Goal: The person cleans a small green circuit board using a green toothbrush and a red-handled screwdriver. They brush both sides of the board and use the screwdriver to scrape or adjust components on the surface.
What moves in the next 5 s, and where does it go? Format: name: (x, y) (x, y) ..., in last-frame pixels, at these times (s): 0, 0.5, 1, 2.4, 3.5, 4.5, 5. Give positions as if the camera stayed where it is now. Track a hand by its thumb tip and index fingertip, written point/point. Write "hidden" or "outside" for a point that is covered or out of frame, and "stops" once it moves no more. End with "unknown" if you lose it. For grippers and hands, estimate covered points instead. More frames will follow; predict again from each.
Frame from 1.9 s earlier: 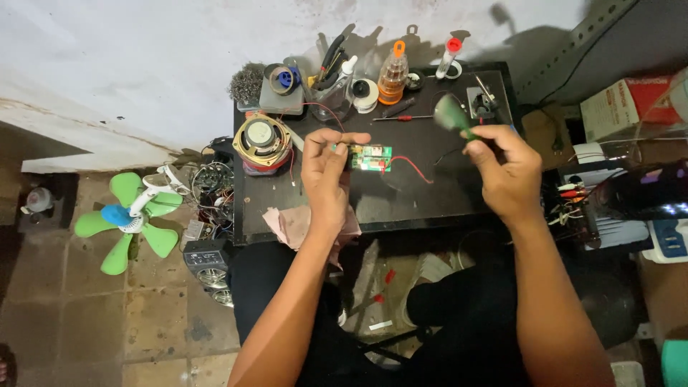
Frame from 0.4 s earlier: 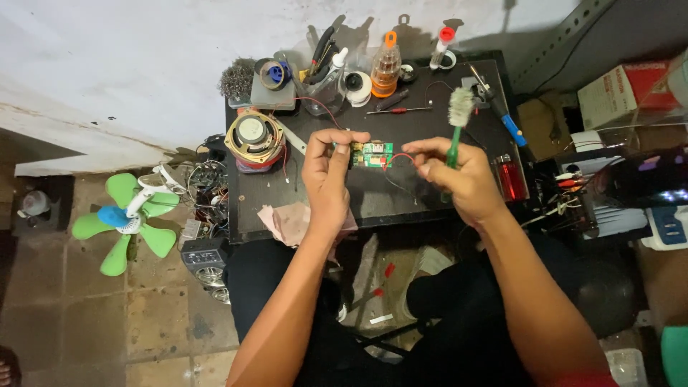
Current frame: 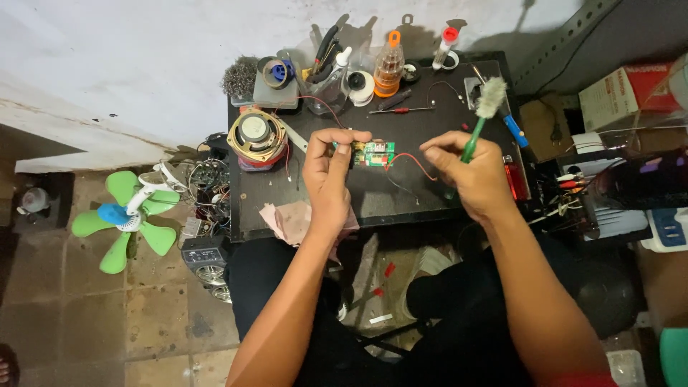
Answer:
small green circuit board: (370, 154) (367, 152) (365, 150) (356, 147) (348, 139) (372, 139) (362, 139)
green toothbrush: (473, 140) (506, 130) (520, 127) (518, 126) (502, 131) (521, 126) (419, 155)
left hand: (343, 142)/(348, 143) (340, 141)/(345, 141) (338, 138)/(343, 139) (327, 139)/(333, 136) (321, 137)/(323, 128) (372, 146)/(366, 121) (372, 146)/(353, 121)
right hand: (428, 153)/(425, 145) (459, 135)/(456, 130) (473, 127)/(469, 123) (475, 123)/(471, 120) (463, 139)/(457, 130) (485, 120)/(483, 118) (414, 156)/(413, 148)

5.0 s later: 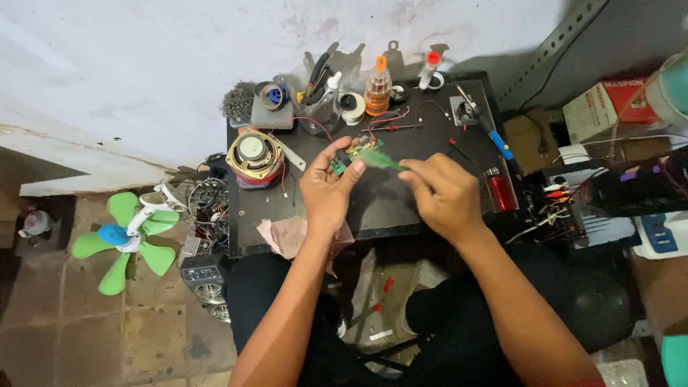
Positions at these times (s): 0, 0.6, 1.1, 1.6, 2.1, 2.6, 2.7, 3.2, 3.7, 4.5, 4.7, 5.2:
small green circuit board: (353, 155) (351, 153) (348, 153) (348, 153) (349, 154) (346, 153) (351, 157) (362, 168) (362, 170) (368, 175) (366, 176) (382, 178)
green toothbrush: (406, 169) (403, 167) (396, 172) (402, 167) (412, 188) (404, 185) (402, 185) (400, 173) (414, 161) (414, 169) (413, 170) (428, 175)
left hand: (362, 162)/(344, 139) (364, 163)/(340, 139) (361, 161)/(336, 138) (361, 162)/(335, 139) (356, 168)/(334, 138) (337, 166)/(336, 143) (335, 159)/(346, 139) (347, 164)/(371, 180) (348, 163)/(367, 172) (351, 172)/(377, 167) (349, 172)/(380, 181) (369, 174)/(389, 162)
right hand: (401, 170)/(400, 162) (400, 170)/(402, 164) (393, 174)/(395, 169) (396, 171)/(401, 165) (400, 187)/(396, 185) (396, 184)/(388, 180) (396, 183)/(390, 175) (398, 174)/(397, 168) (412, 165)/(415, 157) (407, 167)/(406, 161) (407, 168)/(406, 162) (389, 183)/(402, 167)

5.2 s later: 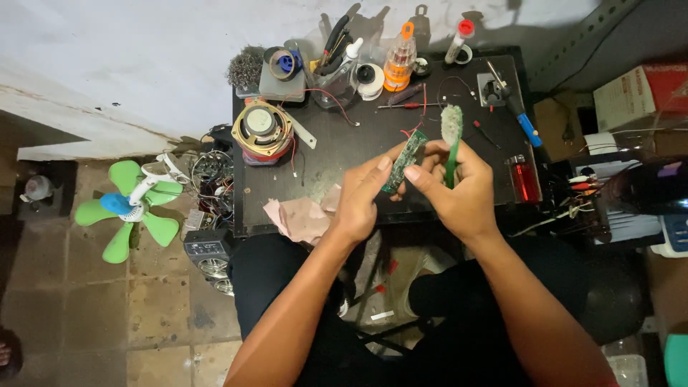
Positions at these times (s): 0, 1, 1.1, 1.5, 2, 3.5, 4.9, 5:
small green circuit board: (403, 162) (402, 162) (396, 161) (387, 152) (386, 155) (361, 135) (380, 152) (381, 153)
green toothbrush: (451, 161) (450, 144) (443, 143) (412, 169) (425, 156) (428, 168) stops
red-handled screwdriver: (411, 105) (411, 105) (411, 105) (411, 105) (411, 105) (406, 108) (454, 130) (454, 131)
left hand: (391, 158)/(412, 146) (382, 159)/(408, 147) (379, 155)/(405, 146) (368, 150)/(391, 144) (367, 149)/(389, 137) (357, 153)/(367, 139) (390, 170)/(391, 144) (392, 170)/(393, 146)
right hand: (409, 169)/(424, 151) (451, 153)/(428, 160) (447, 144)/(438, 154) (409, 170)/(416, 168) (421, 158)/(430, 153) (417, 108)/(416, 112) (437, 140)/(448, 123) (437, 141)/(448, 124)

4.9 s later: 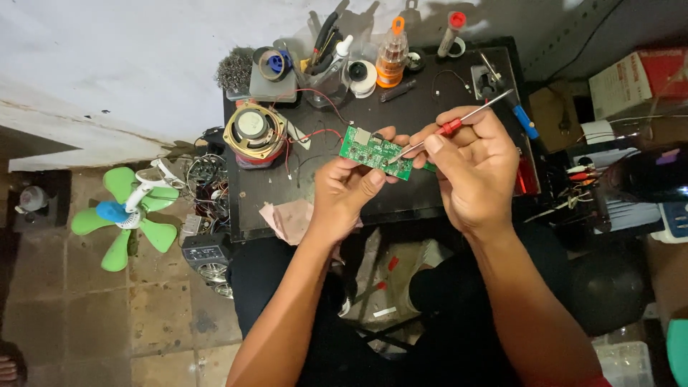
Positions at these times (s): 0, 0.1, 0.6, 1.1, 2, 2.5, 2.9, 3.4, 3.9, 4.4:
red-handled screwdriver: (449, 127) (450, 127) (449, 131) (448, 132) (446, 131) (445, 133) (451, 134) (450, 141) (445, 154) (442, 158)
left hand: (386, 170)/(386, 144) (388, 171)/(388, 145) (389, 174)/(390, 148) (389, 174)/(391, 147) (384, 171)/(388, 142) (385, 173)/(387, 137) (386, 172)/(389, 138) (387, 171)/(387, 134) (380, 169)/(376, 130) (378, 168)/(376, 132)
right hand: (433, 138)/(444, 120) (433, 139)/(443, 121) (429, 142)/(441, 125) (427, 144)/(436, 128) (427, 141)/(437, 124) (426, 142)/(437, 129) (432, 143)/(444, 128) (428, 148)/(444, 138) (418, 155)/(436, 148) (417, 159)/(435, 152)

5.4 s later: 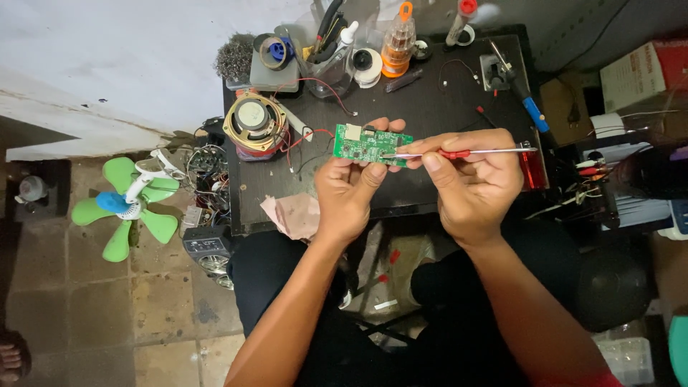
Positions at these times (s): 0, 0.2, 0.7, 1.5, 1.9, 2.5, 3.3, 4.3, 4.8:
small green circuit board: (372, 145) (372, 145) (372, 146) (376, 147) (374, 148) (376, 149) (383, 150) (365, 134) (412, 156)
red-handled screwdriver: (456, 154) (453, 155) (453, 155) (463, 160) (453, 177) (459, 172) (447, 179) (452, 128) (460, 143)
left hand: (386, 161)/(384, 125) (386, 161)/(384, 125) (388, 162)/(381, 124) (389, 163)/(385, 123) (385, 164)/(385, 124) (387, 163)/(385, 123) (398, 169)/(394, 129) (360, 150)/(379, 123) (402, 170)/(417, 148)
right hand: (426, 154)/(448, 148) (426, 155)/(446, 149) (424, 157)/(446, 151) (434, 158)/(460, 156) (422, 175)/(447, 170) (425, 167)/(449, 167) (411, 175)/(431, 173) (443, 139)/(447, 122) (427, 149)/(429, 132)

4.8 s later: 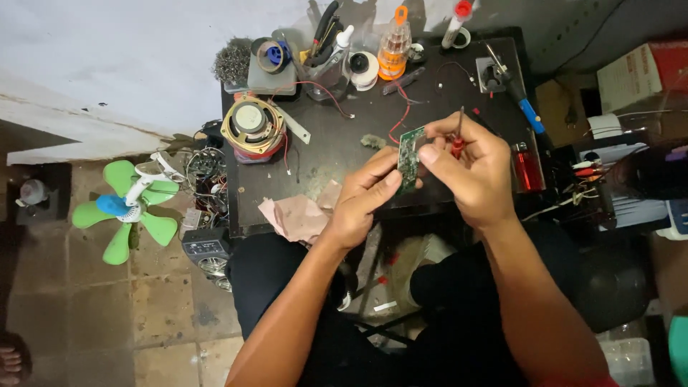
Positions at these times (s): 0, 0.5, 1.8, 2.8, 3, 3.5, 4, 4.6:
small green circuit board: (410, 158) (416, 164) (380, 164) (383, 159) (382, 158) (380, 162) stops
red-handled screwdriver: (457, 145) (459, 147) (473, 149) (440, 170) (441, 170) (433, 172) (429, 174) (429, 177)
left hand: (400, 172)/(414, 150) (404, 177)/(425, 161) (380, 169)/(393, 163) (396, 152)/(406, 146) (395, 156)/(403, 148) stops
right hand: (424, 151)/(426, 134) (420, 150)/(429, 146) (470, 152)/(458, 150) (420, 168)/(411, 159) (426, 164)/(413, 154) (425, 164)/(409, 153) (419, 164)/(404, 153) (422, 166)/(405, 158)

